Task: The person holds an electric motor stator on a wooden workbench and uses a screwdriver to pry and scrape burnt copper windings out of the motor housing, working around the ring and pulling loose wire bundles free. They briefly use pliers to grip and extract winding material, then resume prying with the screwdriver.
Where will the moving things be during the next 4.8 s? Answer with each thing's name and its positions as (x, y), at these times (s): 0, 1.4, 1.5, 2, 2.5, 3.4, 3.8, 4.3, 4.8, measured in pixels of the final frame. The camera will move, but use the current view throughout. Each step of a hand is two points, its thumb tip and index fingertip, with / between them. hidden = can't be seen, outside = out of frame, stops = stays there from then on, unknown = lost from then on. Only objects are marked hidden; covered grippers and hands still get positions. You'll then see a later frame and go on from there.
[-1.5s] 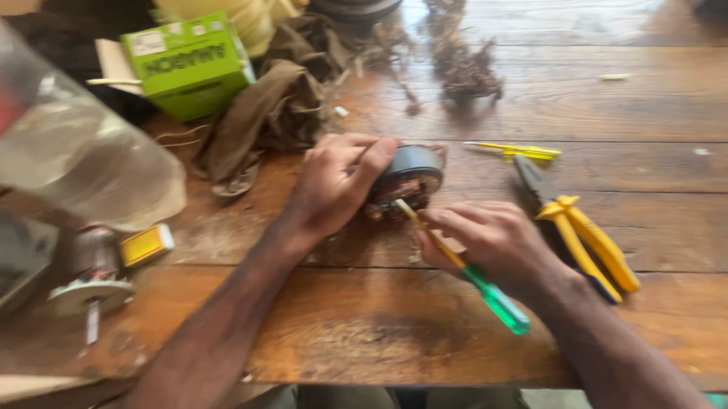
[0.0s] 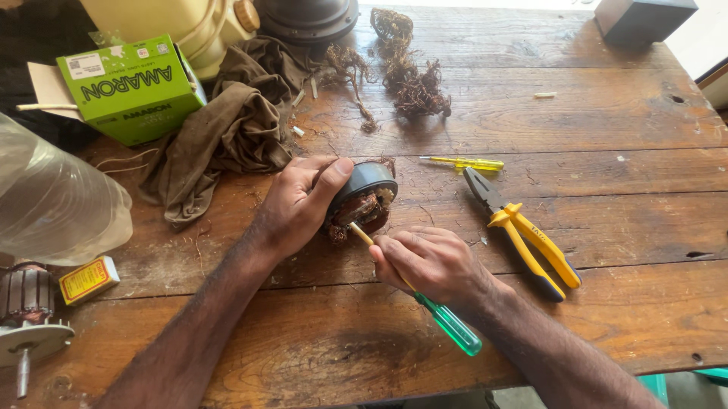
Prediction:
green-handled screwdriver: (416, 292) (431, 276) (437, 273) (445, 267) (464, 238) (462, 238) (454, 260) (448, 268) (460, 276)
left hand: (345, 163)/(355, 184) (346, 163)/(356, 177) (350, 163)/(357, 186) (352, 161)/(362, 179) (353, 163)/(361, 193) (349, 162)/(356, 176) (346, 163)/(357, 185) (349, 164)/(363, 183) (345, 170)/(369, 185)
right hand: (376, 251)/(383, 250) (390, 237)/(401, 247) (394, 234)/(397, 243) (401, 237)/(407, 239) (416, 222)/(411, 222) (410, 225)/(411, 219) (387, 233)/(388, 230) (384, 230)/(378, 230) (394, 227)/(388, 222)

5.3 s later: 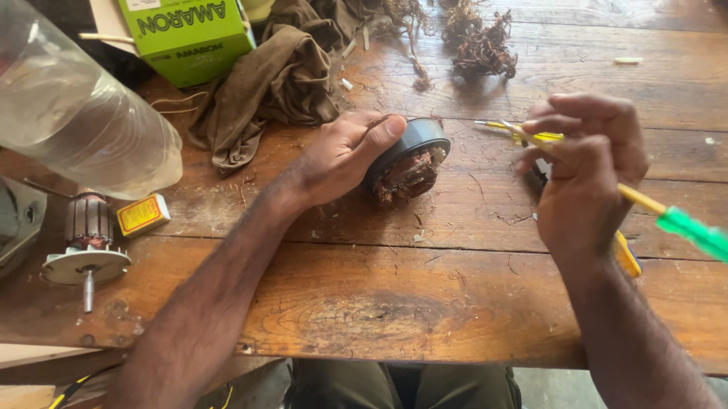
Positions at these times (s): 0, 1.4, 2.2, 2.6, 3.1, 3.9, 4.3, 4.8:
green-handled screwdriver: (631, 194) (464, 139) stops
left hand: (389, 124)/(401, 148) (394, 127)/(405, 133) (399, 126)/(412, 136) (400, 125)/(409, 132) (395, 130)/(407, 139) (396, 127)/(407, 141) (395, 125)/(406, 136) (393, 127)/(401, 134)
right hand: (570, 136)/(557, 107) (409, 201)/(406, 186) (400, 201)/(405, 181) (401, 199)/(401, 179) (426, 189)/(399, 184) (415, 197)/(415, 175) (396, 196)/(409, 177) (395, 181)/(407, 166)

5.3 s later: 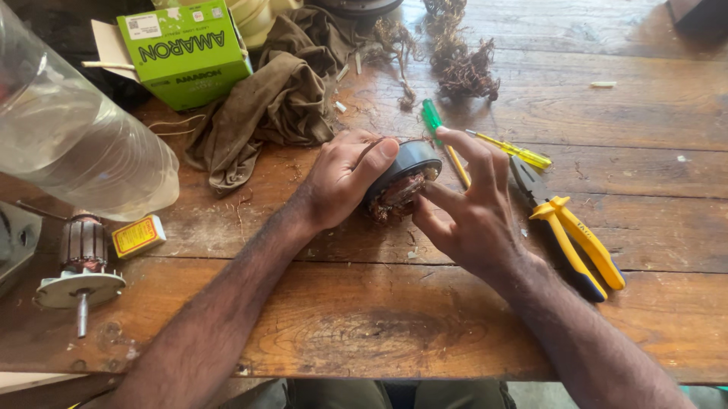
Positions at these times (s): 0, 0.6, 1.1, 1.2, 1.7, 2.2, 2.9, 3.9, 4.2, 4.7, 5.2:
motor stator with copper windings: (403, 177) (402, 176) (400, 178) (404, 177) (403, 178) (394, 179) (397, 166) (388, 158) stops
green-handled screwdriver: (453, 159) (453, 159) (453, 159) (453, 159) (453, 159) (457, 168) (524, 218) (511, 190) (502, 210) (500, 186) (505, 168)
left hand: (387, 145)/(399, 155) (388, 144)/(395, 160) (393, 142)/(395, 166) (391, 142)/(399, 169) (389, 147)/(400, 161) (380, 156)/(378, 131) (394, 150)/(391, 126) (376, 133)/(375, 117) (391, 149)/(376, 121) (380, 136)/(373, 117) (378, 136)/(369, 119)
right hand: (415, 206)/(416, 189) (397, 207)/(397, 196) (390, 197)/(402, 167) (387, 192)/(403, 172) (463, 162)/(467, 163) (462, 182)/(458, 175) (461, 203)/(469, 197) (452, 183)/(463, 192) (438, 198)/(441, 201) (440, 176)/(430, 189) (455, 161)/(437, 180)

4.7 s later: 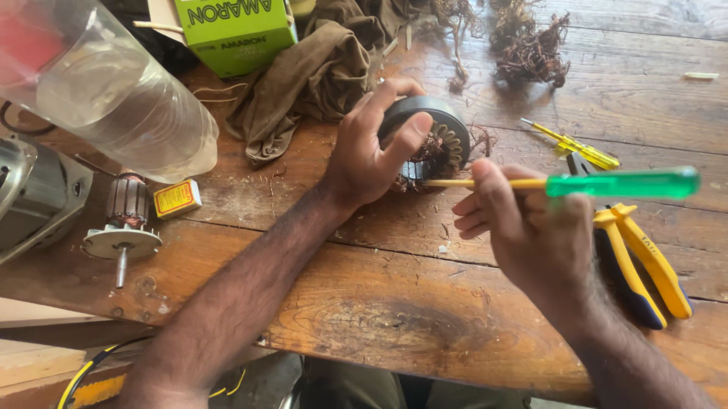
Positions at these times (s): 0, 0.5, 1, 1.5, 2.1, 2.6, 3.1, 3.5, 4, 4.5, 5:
motor stator with copper windings: (425, 142) (433, 143) (439, 158) (457, 167) (428, 165) (426, 161) (440, 163) (431, 162) stops
green-handled screwdriver: (554, 185) (565, 165) (559, 167) (563, 176) (525, 231) (519, 232) (524, 236) (522, 242) (529, 246) (520, 250) (534, 247)
left hand: (423, 119)/(418, 97) (421, 118)/(414, 100) (464, 203)/(474, 130) (480, 199)/(493, 160) (459, 151)/(467, 130) (444, 157)/(463, 136) (443, 148)/(464, 137) (448, 149)/(467, 134) (459, 147)/(464, 136) (454, 150)/(455, 140) (442, 151)/(454, 141)
right hand: (485, 167)/(472, 180) (504, 152)/(480, 172) (482, 175)/(479, 172) (587, 142)/(670, 86) (581, 250)/(514, 203) (539, 264)/(512, 229) (535, 254)/(525, 239) (553, 277)/(526, 232) (559, 286)/(531, 231) (539, 282)/(519, 235) (551, 268)/(544, 258)

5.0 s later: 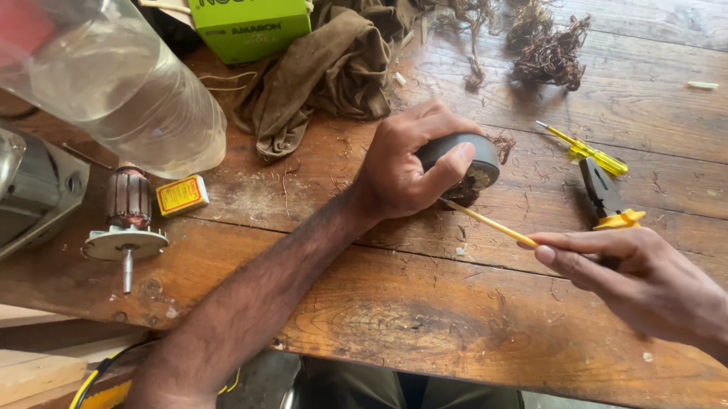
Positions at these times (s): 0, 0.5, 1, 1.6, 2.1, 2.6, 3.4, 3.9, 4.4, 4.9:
green-handled screwdriver: (538, 247) (590, 297) (642, 275) (617, 163) (471, 207) (465, 214) (513, 202) (666, 171) (625, 156) (551, 281)
left hand: (457, 150)/(466, 140) (449, 122)/(461, 125) (399, 56)/(426, 62) (432, 120)/(527, 159) (429, 164)/(538, 201) (454, 175)/(547, 208) (428, 154)/(543, 191) (481, 223)/(534, 187) (475, 161)/(472, 113) (473, 154)/(469, 127)
right hand: (549, 264)/(540, 254) (593, 310)/(585, 295) (631, 294)/(642, 251) (505, 219)/(524, 202) (420, 300)/(451, 259) (424, 304)/(439, 272) (451, 268)/(474, 231) (623, 198)/(645, 180) (576, 146)/(599, 121) (537, 285)/(556, 255)

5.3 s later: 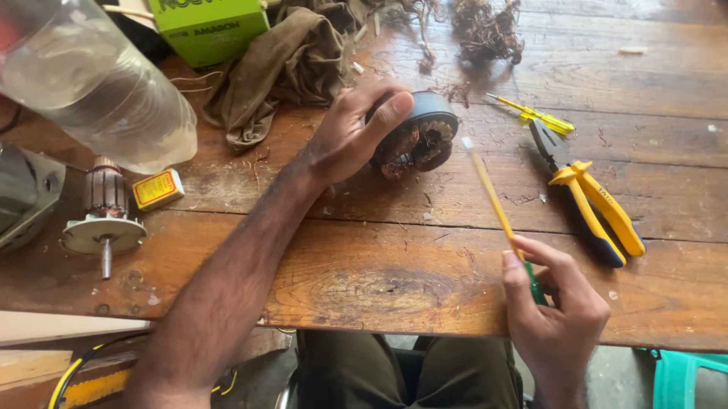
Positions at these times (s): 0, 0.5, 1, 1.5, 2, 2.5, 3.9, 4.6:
green-handled screwdriver: (511, 237) (550, 232) (494, 242) stops
left hand: (398, 106)/(409, 114) (404, 105)/(413, 110) (413, 103)/(418, 107) (421, 111)/(422, 115) (406, 119)/(404, 133) (398, 121)/(392, 110) (402, 117)/(405, 117) (400, 113)/(405, 117)
right hand: (514, 258)/(525, 241) (553, 237)/(550, 225) (435, 149)/(458, 73) (419, 129)/(449, 101) (423, 120)/(442, 102) (411, 173)/(423, 96) (432, 171)/(449, 161) (405, 158)/(426, 129)

